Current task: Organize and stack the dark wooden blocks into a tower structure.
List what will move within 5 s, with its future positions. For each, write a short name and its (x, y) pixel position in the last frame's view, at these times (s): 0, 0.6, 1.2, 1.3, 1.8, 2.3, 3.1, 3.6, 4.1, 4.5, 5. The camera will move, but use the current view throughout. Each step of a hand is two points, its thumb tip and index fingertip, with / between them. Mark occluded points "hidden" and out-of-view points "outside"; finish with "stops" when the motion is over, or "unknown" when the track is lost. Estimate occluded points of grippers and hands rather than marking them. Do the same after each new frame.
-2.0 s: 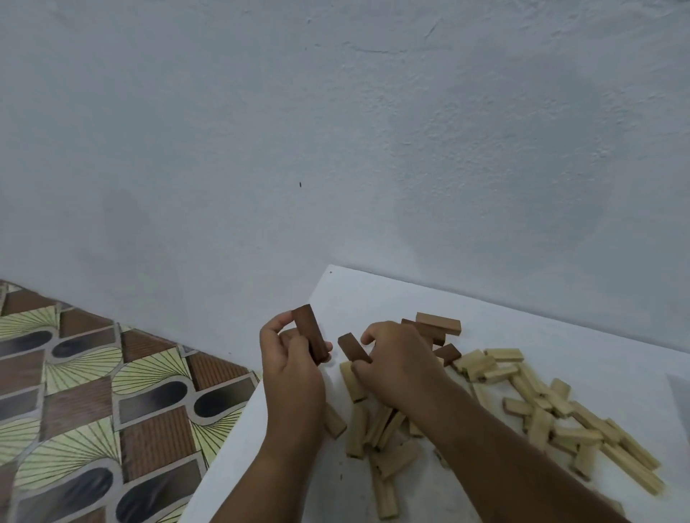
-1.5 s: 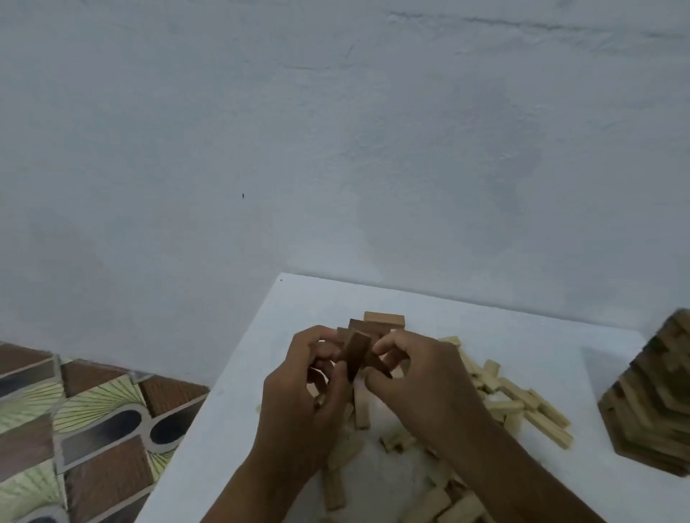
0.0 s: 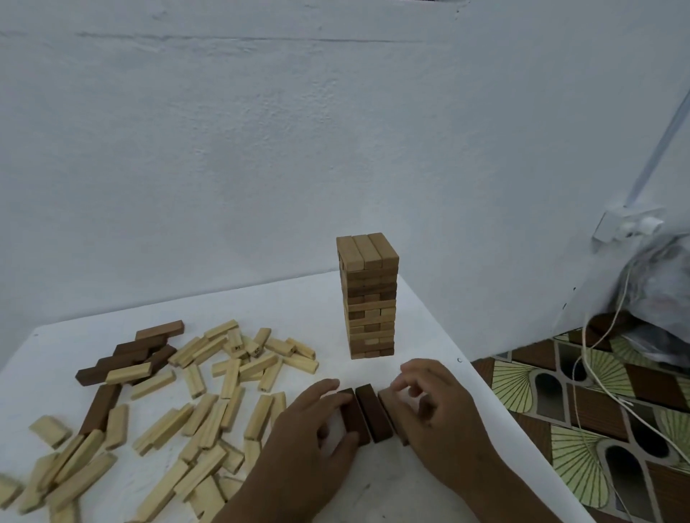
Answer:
dark brown wooden block: (354, 416) (348, 416) (343, 418) (344, 419) (347, 433) (351, 438) (355, 426) (374, 302) (368, 241) (368, 248) (368, 248)
dark brown wooden block: (373, 412) (366, 412) (360, 413) (361, 414) (359, 417) (358, 419) (360, 405) (372, 282) (365, 228) (365, 235) (365, 235)
tan wooden block: (395, 414) (385, 413) (376, 405) (376, 405) (373, 406) (354, 399) (358, 388) (369, 266) (362, 218) (361, 225) (361, 225)
left hand: (363, 438)/(360, 395) (357, 439)/(362, 396) (354, 441)/(355, 399) (352, 449)/(355, 408) (337, 426)/(356, 404) (329, 435)/(351, 425) (332, 438)/(346, 408) (344, 317)/(321, 268) (350, 251)/(324, 208) (361, 255)/(325, 199) (333, 231)/(330, 230)
right hand: (389, 396)/(392, 386) (365, 448)/(365, 408) (362, 444)/(363, 417) (363, 443)/(362, 417) (341, 461)/(354, 419) (358, 457)/(364, 412) (374, 445)/(384, 383) (403, 314)/(424, 265) (394, 247)/(401, 209) (390, 244)/(392, 213) (407, 220)/(382, 219)

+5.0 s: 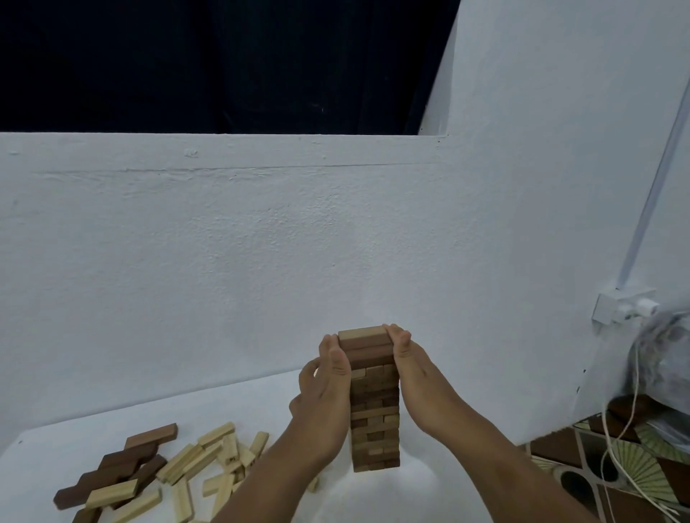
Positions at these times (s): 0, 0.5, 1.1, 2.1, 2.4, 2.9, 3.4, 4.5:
reddish brown wooden block: (87, 515) (87, 515) (87, 515) outside (8, 522) outside (24, 514) outside
very dark wooden block: (78, 495) (78, 495) (78, 495) (81, 494) (118, 494) (76, 477) (142, 486) outside
dark brown wooden block: (148, 471) (148, 471) hidden hidden hidden hidden (114, 484) outside
left hand: (335, 343)/(332, 333) (341, 343)/(340, 337) (227, 373)/(246, 374) (78, 508)/(59, 499) (12, 512)/outside outside/(0, 498) (44, 516)/(31, 480) outside
right hand: (405, 330)/(382, 320) (397, 334)/(385, 324) (288, 363)/(285, 340) (134, 480)/(113, 474) (145, 491)/(126, 492) (86, 487)/(78, 475) (126, 500)/(127, 489) outside

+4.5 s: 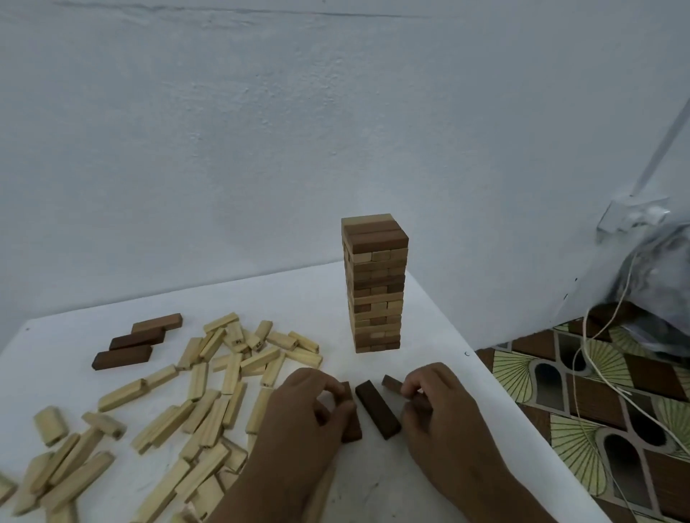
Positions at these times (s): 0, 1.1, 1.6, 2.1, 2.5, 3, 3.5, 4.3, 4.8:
reddish brown wooden block: (348, 412) (347, 420) (350, 389) (356, 227) (355, 208) (358, 220) hidden hidden hidden
very dark wooden block: (378, 409) (366, 416) (372, 387) (380, 224) (375, 205) (376, 219) hidden hidden hidden
dark brown wooden block: (403, 391) (385, 417) (393, 387) (404, 222) (395, 204) (394, 217) hidden hidden hidden
left hand: (351, 403)/(350, 395) (359, 447)/(364, 385) (371, 430)/(364, 356) (381, 259)/(365, 187) (378, 227)/(364, 164) (381, 239)/(362, 168) (240, 212)/(227, 153) (96, 371)/(125, 333) (71, 364)/(95, 354)
right hand: (401, 413)/(400, 402) (368, 460)/(371, 427) (378, 423)/(380, 370) (392, 256)/(390, 196) (388, 229)/(380, 178) (389, 246)/(364, 189) (274, 194)/(263, 147) (145, 349)/(134, 322) (164, 331)/(141, 322)

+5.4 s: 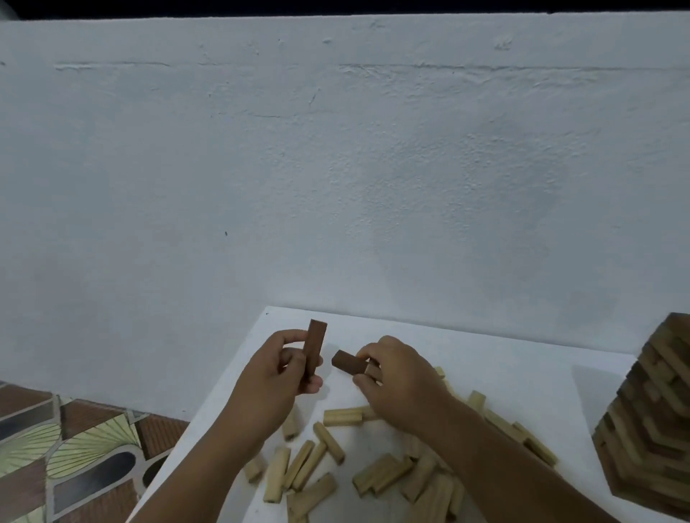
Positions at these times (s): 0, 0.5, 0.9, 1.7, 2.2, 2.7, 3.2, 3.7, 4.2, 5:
reddish brown wooden block: (313, 348) (541, 490) outside outside outside outside outside outside outside outside
very dark wooden block: (351, 363) outside outside outside outside outside outside outside outside outside
medium brown wooden block: (373, 371) outside outside outside outside outside outside outside outside outside
left hand: (295, 352)/(316, 339) (524, 502)/(538, 458) outside outside outside outside outside outside outside outside
right hand: (356, 369)/(353, 358) outside outside outside outside outside outside outside outside outside

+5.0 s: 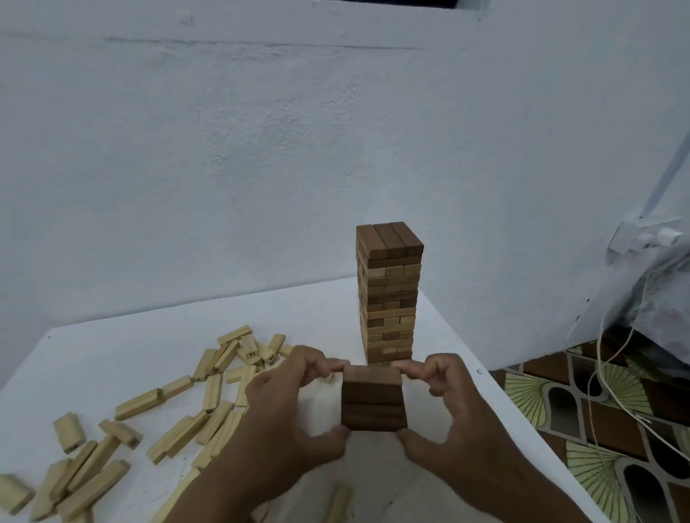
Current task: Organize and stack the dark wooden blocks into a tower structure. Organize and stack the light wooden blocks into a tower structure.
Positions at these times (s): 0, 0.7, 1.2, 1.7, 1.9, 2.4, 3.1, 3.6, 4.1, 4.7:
reddish brown wooden block: (373, 416) (398, 227) (393, 234) stops
very dark wooden block: (372, 394) (391, 214) (388, 225) stops
medium brown wooden block: (372, 375) (386, 203) (382, 218) stops
pile of light wooden blocks: (210, 415) (210, 415) (210, 415) (210, 415) (210, 415) (210, 415) (158, 442) (171, 423) (166, 422) (160, 413)
light wooden block: hidden hidden hidden hidden hidden hidden hidden (212, 466) (212, 466) (285, 442)
light wooden block: hidden hidden hidden hidden hidden outside (223, 498) stops
light wooden block: hidden hidden hidden hidden hidden hidden hidden hidden (152, 488) (192, 476)
left hand: (356, 437)/(338, 377) (372, 237)/(336, 199) (372, 243)/(344, 202) (355, 254)/(322, 193) (303, 286)/(290, 237) outside/(217, 489) outside/(157, 440) (136, 511)/(155, 465) (133, 486)/(154, 466) (219, 502)/(221, 487)
right hand: (393, 440)/(412, 380) (424, 232)/(440, 186) (414, 238)/(425, 196) (421, 231)/(441, 181) (379, 279)/(383, 234) outside/(271, 466) outside/(178, 430) (262, 374)/(269, 336) (246, 393)/(233, 363) (285, 476)/(278, 470)

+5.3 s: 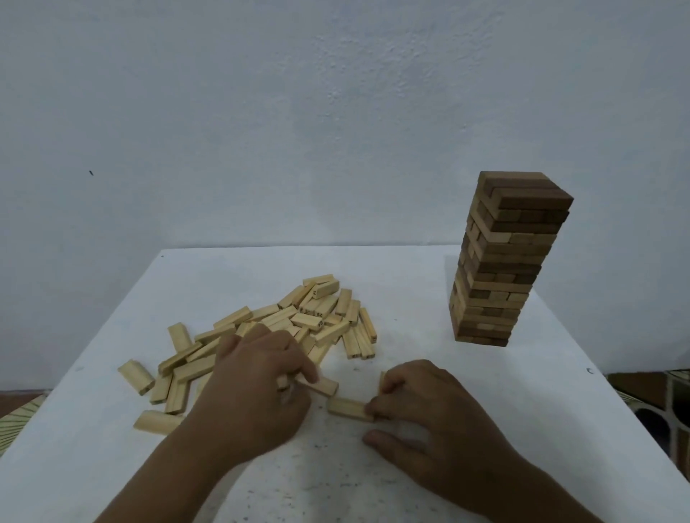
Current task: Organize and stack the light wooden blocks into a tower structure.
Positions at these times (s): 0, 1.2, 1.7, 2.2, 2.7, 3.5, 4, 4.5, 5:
light wooden block: (384, 382) (402, 400) (408, 395) (411, 394) hidden hidden hidden hidden hidden
light wooden block: (350, 409) (386, 397) (395, 392) (397, 394) hidden hidden hidden hidden hidden
light wooden block: (317, 383) (374, 395) (382, 392) (381, 393) hidden hidden hidden hidden hidden
light wooden block: (363, 341) (363, 341) (363, 341) (363, 341) (361, 341) (334, 396) (341, 394) (349, 392) (342, 396)
light wooden block: hidden hidden hidden (350, 342) (328, 350) (315, 389) (333, 394) (332, 396) (327, 401)
light wooden block: hidden hidden hidden hidden (323, 372) (320, 384) (318, 393) (319, 396) (312, 402)
left hand: (299, 389)/(314, 385) (373, 418)/(376, 395) (378, 412)/(381, 394) (344, 387)/(366, 353) (308, 405)/(327, 388) (305, 394)/(313, 393) (318, 394)/(343, 387) (316, 408)/(333, 375) (315, 415)/(328, 378)
right hand: (365, 438)/(363, 413) (384, 424)/(380, 399) (395, 418)/(391, 404) (395, 390)/(389, 377) (361, 364)/(359, 356) (337, 375)/(316, 358) (367, 374)/(350, 370) (337, 420)/(344, 402) (341, 412)/(343, 407)

